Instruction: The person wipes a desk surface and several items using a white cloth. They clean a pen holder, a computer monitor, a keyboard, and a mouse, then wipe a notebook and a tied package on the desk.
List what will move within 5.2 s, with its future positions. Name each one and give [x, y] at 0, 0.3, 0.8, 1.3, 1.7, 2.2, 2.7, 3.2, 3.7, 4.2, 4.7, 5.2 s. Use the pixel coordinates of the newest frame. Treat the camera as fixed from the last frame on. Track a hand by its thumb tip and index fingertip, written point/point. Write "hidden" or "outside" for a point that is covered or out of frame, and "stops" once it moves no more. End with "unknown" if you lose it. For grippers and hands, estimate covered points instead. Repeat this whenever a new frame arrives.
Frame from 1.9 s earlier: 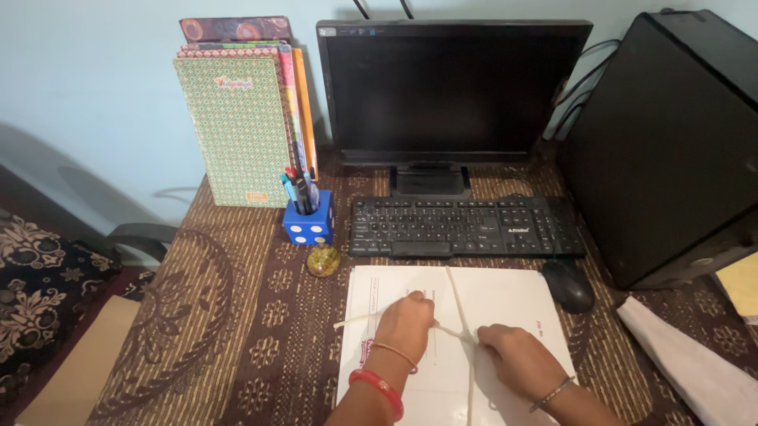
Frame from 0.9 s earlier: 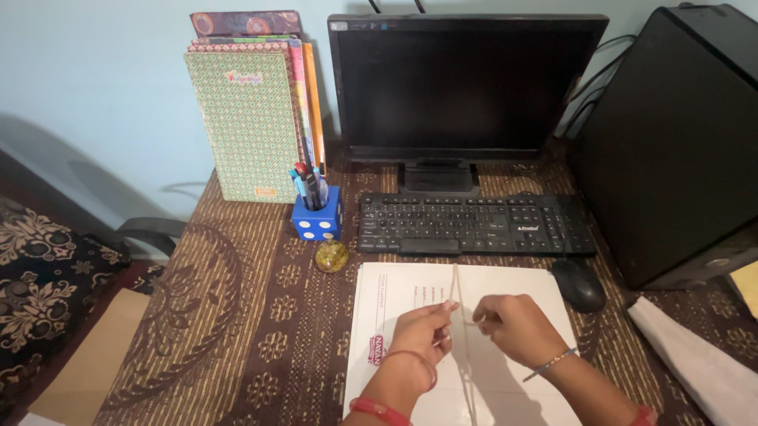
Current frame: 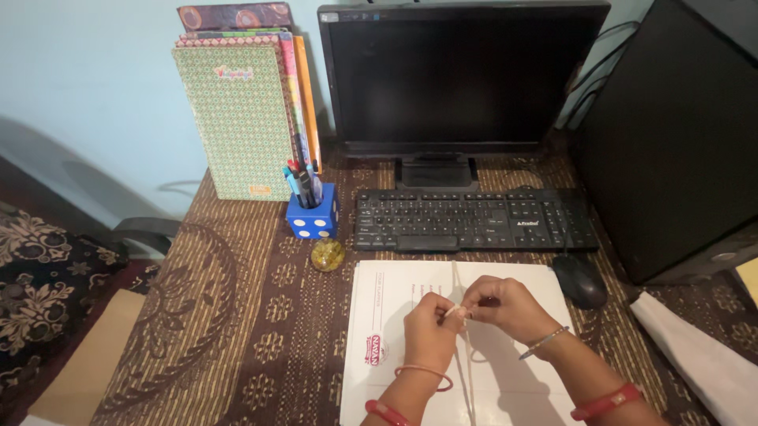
white cloth: [703, 360] [703, 360] [703, 360] [703, 360] [703, 360] [676, 330] [508, 312] [554, 328] [497, 348] [497, 348] [550, 319] [582, 382]
beige tie string: [462, 311] [465, 309] [470, 308] [473, 322] [492, 320] stops
black computer mouse: [579, 280] [579, 280] [579, 280] [579, 280] [579, 280] [579, 280] [579, 280] [579, 280] [575, 274] [608, 279] stops
left hand: [462, 309]/[456, 311] [463, 308]/[457, 310] [469, 307]/[476, 313] [462, 321]/[458, 315] [442, 338]/[424, 295] [429, 348]/[391, 290] [407, 363]/[369, 297] [410, 355]/[369, 292] [410, 360]/[378, 311] [424, 370]/[379, 303] [419, 366]/[375, 301] [382, 335]/[327, 328]
right hand: [467, 314]/[468, 313] [468, 311]/[472, 309] [478, 311]/[476, 303] [508, 319]/[501, 316] [612, 320]/[600, 289] [666, 326]/[664, 309] [455, 313]/[465, 276] [508, 334]/[498, 305] [567, 288]/[597, 264] [566, 319]/[601, 299] [513, 303]/[519, 270] [551, 384]/[556, 342]

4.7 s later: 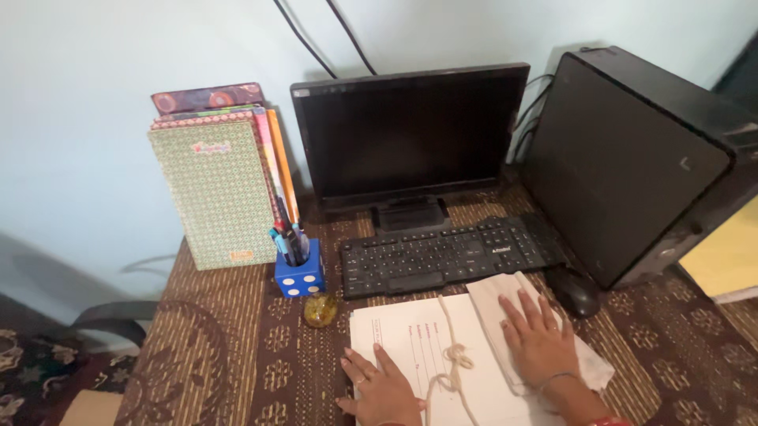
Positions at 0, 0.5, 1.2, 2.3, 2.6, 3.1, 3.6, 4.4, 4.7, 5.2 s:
white cloth: [535, 334] [575, 389] [596, 382] [427, 354] [372, 368] [324, 380] [318, 365] stops
brown-covered notepad: [89, 409] [89, 409] [89, 409] [89, 409] [89, 409] [89, 409] [89, 409] [89, 409] outside outside
white paper file folder: [459, 367] [455, 372] [479, 361] [496, 337] stops
left hand: [426, 404]/[373, 345] [384, 379]/[327, 382] [401, 367]/[368, 359] [392, 389]/[376, 356] [219, 394]/[208, 344] [186, 392]/[185, 350] [202, 360]/[196, 338] [65, 403]/[77, 399] outside outside
right hand: [501, 324]/[500, 292] [549, 396]/[545, 354] [570, 376]/[569, 337] [444, 350]/[432, 319] [377, 363]/[367, 324] [308, 396]/[296, 366] [294, 359]/[281, 322] [100, 419]/[115, 399] outside outside

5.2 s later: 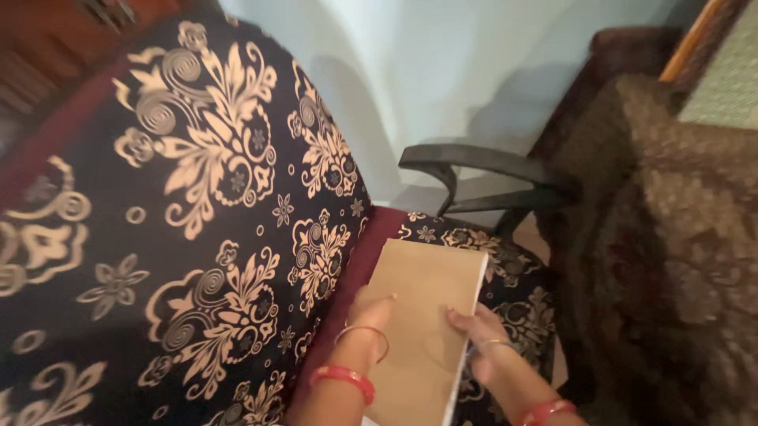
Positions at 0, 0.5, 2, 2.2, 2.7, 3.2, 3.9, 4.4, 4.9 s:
brown-covered notepad: [420, 334] outside outside outside outside outside outside outside outside
left hand: [394, 297]/[376, 289] [588, 258]/[574, 273] [703, 347]/[668, 328] outside/[723, 348] outside/[732, 379] outside outside outside outside
right hand: [450, 312]/[449, 305] outside outside outside outside outside outside outside outside

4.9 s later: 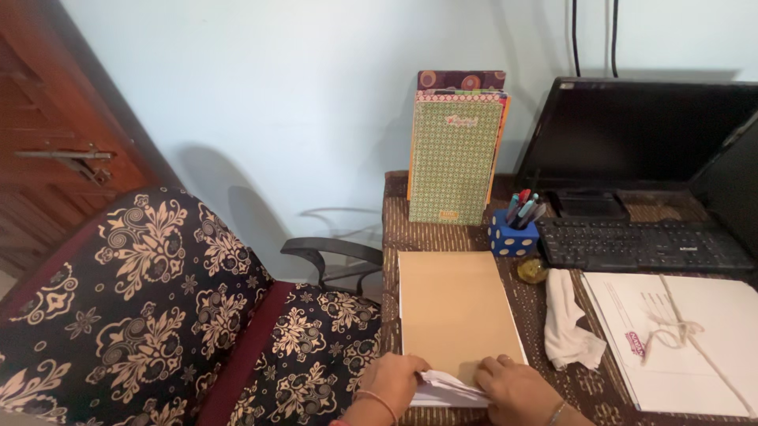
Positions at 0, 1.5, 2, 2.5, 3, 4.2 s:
white cloth: [568, 324] [568, 324] [563, 320] [483, 337] [506, 291] [506, 349]
brown-covered notepad: [457, 327] [460, 330] [460, 341] [461, 342] [460, 343] [475, 355]
left hand: [414, 374]/[426, 372] [421, 344]/[416, 334] [415, 396]/[423, 366] [414, 391]/[423, 368] [417, 386]/[428, 367] [410, 392]/[432, 351]
right hand: [496, 402]/[483, 385] [506, 371]/[524, 367] [555, 327]/[567, 291] [441, 352]/[436, 311] [470, 276]/[476, 251] [467, 346]/[464, 309]

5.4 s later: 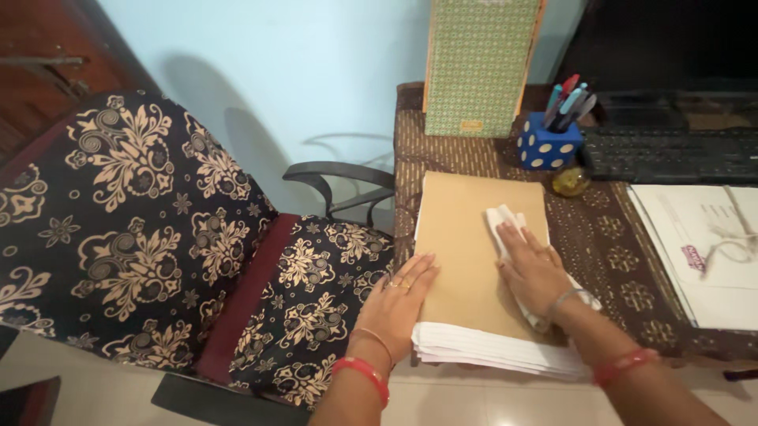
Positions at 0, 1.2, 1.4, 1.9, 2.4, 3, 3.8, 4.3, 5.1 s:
white cloth: [533, 272] [627, 258] [614, 246] [607, 247] [607, 247] [607, 247] [607, 247] [603, 242] [600, 249]
brown-covered notepad: [488, 272] [488, 236] [490, 225] [474, 220] [475, 226] [474, 212] [475, 229] [480, 217] [481, 225]
left hand: [426, 305]/[434, 267] [447, 188]/[422, 198] [448, 160]/[430, 170] [430, 167]/[411, 177] [430, 184]/[435, 191] [451, 196]/[448, 199] [440, 184]/[436, 190] stops
right hand: [499, 265]/[498, 226] [640, 250]/[613, 209] [630, 234]/[598, 201] [538, 227]/[566, 206] [530, 210]/[540, 197] [525, 184]/[543, 175] [522, 259]/[546, 260] [550, 231]/[565, 219] [601, 238]/[595, 220]

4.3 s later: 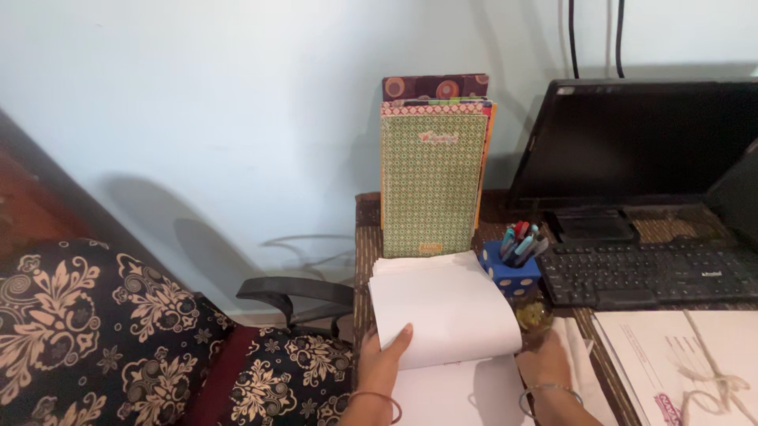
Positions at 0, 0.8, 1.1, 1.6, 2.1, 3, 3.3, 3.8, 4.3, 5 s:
white cloth: [577, 367] [575, 381] [495, 323] [478, 323] [490, 326] [477, 425] outside outside outside outside
brown-covered notepad: [448, 355] [450, 362] [439, 356] [432, 355] [434, 354] [448, 364] [452, 365] [453, 373] [454, 369] [451, 352]
left hand: [409, 326]/[405, 321] [406, 321]/[399, 321] [407, 327]/[398, 326] [403, 329]/[395, 328] [405, 328]/[398, 323] outside/[378, 381] outside/[389, 387] [418, 425]/[382, 385] outside/[384, 389] outside/[395, 382]
right hand: [521, 351]/[535, 333] [574, 366]/[565, 343] [481, 331]/[472, 301] [449, 301]/[453, 276] [462, 310]/[461, 281] outside [461, 423]/[467, 373] outside/[445, 424] outside/[410, 406] [536, 324]/[522, 290]

